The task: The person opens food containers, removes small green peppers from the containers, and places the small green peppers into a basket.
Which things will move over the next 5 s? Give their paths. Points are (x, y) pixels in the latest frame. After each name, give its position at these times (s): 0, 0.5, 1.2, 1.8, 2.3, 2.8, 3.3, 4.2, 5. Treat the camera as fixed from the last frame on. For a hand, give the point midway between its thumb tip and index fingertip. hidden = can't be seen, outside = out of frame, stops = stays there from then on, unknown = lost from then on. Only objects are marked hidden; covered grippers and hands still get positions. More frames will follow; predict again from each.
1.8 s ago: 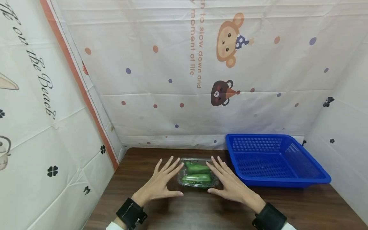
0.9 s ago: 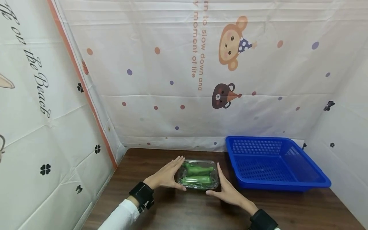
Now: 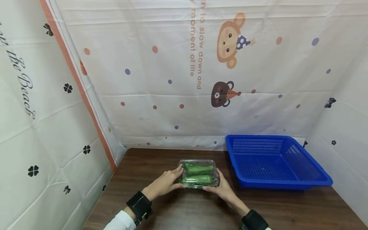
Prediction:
left hand: (185, 179) (182, 187) (181, 186) (181, 183) (182, 172) (178, 171) (182, 177) stops

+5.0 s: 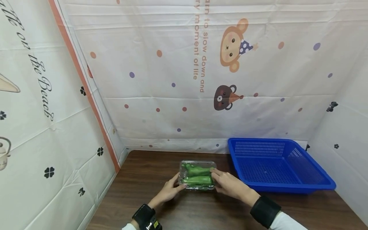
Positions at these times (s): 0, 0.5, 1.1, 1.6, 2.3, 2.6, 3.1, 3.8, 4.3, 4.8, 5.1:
left hand: (184, 180) (183, 180) (183, 180) (183, 180) (184, 180) (184, 180) (183, 180) (180, 176) stops
right hand: (217, 187) (218, 189) (216, 184) (217, 169) (218, 147) (219, 146) (221, 151) (226, 151) (213, 161) (204, 181) (203, 184)

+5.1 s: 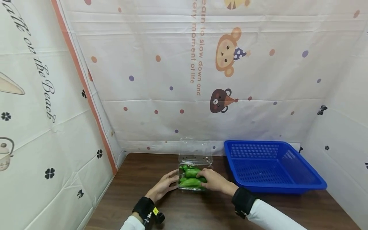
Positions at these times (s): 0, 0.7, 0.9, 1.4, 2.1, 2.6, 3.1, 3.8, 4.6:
small green pepper: (193, 183) (193, 183) (193, 183) (195, 183) (194, 177) (196, 171) (200, 164) (201, 154) (205, 139)
right hand: (199, 184) (196, 185) (197, 185) (201, 185) (202, 177) (204, 172) (206, 166) (208, 156) (213, 141)

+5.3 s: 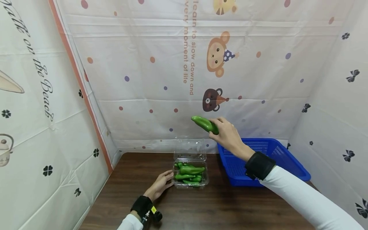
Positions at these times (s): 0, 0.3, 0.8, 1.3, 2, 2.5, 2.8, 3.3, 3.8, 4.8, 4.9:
small green pepper: (205, 125) (207, 123) (212, 119) (216, 117) (222, 115) (230, 114) (234, 115) (238, 117) (239, 120) (241, 125) (241, 126)
right hand: (211, 127) (213, 125) (218, 122) (222, 121) (228, 119) (235, 119) (240, 120) (242, 122) (244, 125) (245, 130) (245, 131)

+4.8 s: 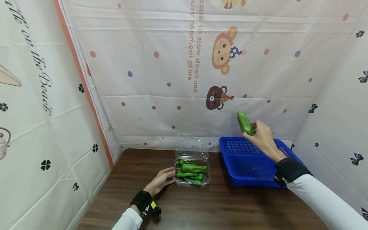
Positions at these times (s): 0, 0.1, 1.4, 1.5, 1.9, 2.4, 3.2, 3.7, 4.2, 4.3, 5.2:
small green pepper: (246, 125) (246, 126) (252, 134) (251, 135) (250, 139) (248, 143) (246, 151) (245, 154) (242, 156) (241, 157) (238, 161)
right hand: (250, 130) (250, 131) (256, 140) (256, 140) (255, 145) (253, 149) (250, 156) (249, 159) (247, 161) (246, 161) (243, 165)

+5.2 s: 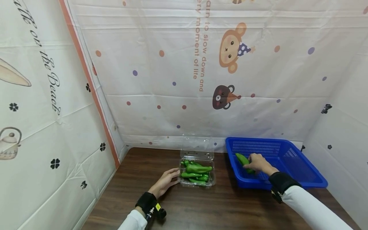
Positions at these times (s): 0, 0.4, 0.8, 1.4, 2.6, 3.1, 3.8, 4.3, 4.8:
small green pepper: (245, 163) (242, 168) (242, 169) stops
right hand: (250, 167) (247, 170) (246, 172) (246, 169) (239, 145) (228, 141) (219, 144) (210, 146) (207, 150)

